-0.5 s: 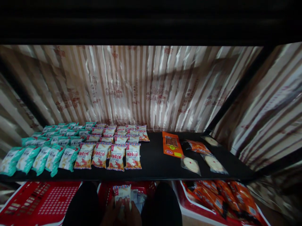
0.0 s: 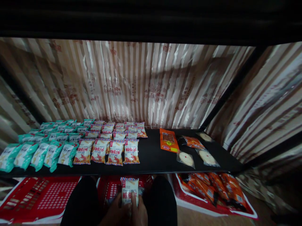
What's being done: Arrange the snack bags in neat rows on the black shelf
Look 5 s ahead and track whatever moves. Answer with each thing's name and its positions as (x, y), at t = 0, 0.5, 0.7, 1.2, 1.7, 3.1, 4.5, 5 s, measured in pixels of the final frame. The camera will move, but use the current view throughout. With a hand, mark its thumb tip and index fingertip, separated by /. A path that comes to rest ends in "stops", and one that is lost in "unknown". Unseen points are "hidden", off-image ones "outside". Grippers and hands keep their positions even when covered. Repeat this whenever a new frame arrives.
white shrimp snack bag with striped edges: (130, 191) (135, 189) (136, 185) (144, 177) (148, 166) (148, 144) (143, 137) (142, 139)
left hand: (130, 203)/(130, 195) (134, 200)/(133, 189) (135, 194)/(133, 187) (144, 187)/(144, 177) (149, 170)/(148, 166) (149, 152)/(146, 147) unknown
right hand: (134, 193)/(131, 197) (136, 196)/(138, 193) (140, 194)/(142, 188) (148, 183)/(148, 175) (153, 171)/(151, 166) (151, 148)/(149, 148) (145, 140)/(145, 139) (147, 146)/(149, 143)

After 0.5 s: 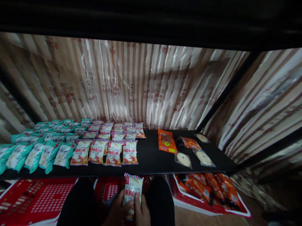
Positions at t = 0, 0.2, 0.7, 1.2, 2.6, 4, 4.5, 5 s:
white shrimp snack bag with striped edges: (133, 190) (135, 186) (143, 178) (147, 166) (147, 145) (141, 138) stops
left hand: (133, 201)/(131, 190) (134, 195)/(132, 188) (143, 188)/(143, 178) (148, 171)/(147, 166) (148, 153)/(144, 147) unknown
right hand: (135, 197)/(136, 194) (138, 195)/(140, 189) (147, 183)/(147, 176) (151, 172)/(149, 167) (150, 148)/(148, 149) (144, 141)/(144, 140) (145, 147)/(147, 144) (146, 159)/(146, 153)

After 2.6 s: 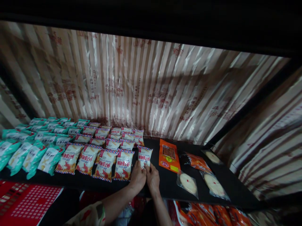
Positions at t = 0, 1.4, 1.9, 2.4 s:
white shrimp snack bag with striped edges: (144, 158) (139, 148) (138, 150) (138, 151)
right hand: (147, 164)/(145, 163) (141, 153)/(142, 151) (142, 160)/(145, 156) (141, 176)/(142, 168)

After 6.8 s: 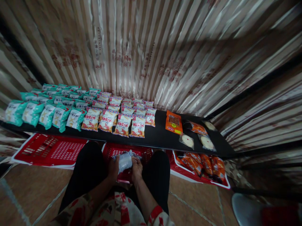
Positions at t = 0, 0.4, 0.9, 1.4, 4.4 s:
left hand: (117, 156)/(120, 161) (117, 154)/(120, 159) (117, 156)/(120, 158) (120, 156)/(122, 160) (126, 169)/(127, 160)

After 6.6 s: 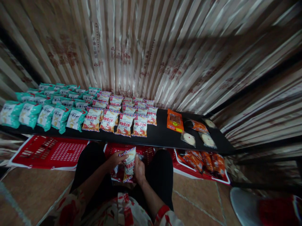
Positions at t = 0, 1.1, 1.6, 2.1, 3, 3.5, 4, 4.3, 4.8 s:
white shrimp snack bag with striped edges: (129, 163) (134, 161) (135, 160) (132, 160) (134, 158) (136, 158) (139, 161) (141, 160) (144, 162)
left hand: (129, 155)/(131, 155) (133, 161)/(132, 158) (134, 162)/(133, 158) (131, 158)/(130, 160) (132, 154)/(132, 156) (133, 154)/(133, 155) (136, 157)/(136, 157) (138, 157)/(138, 158) (141, 159)/(141, 160)

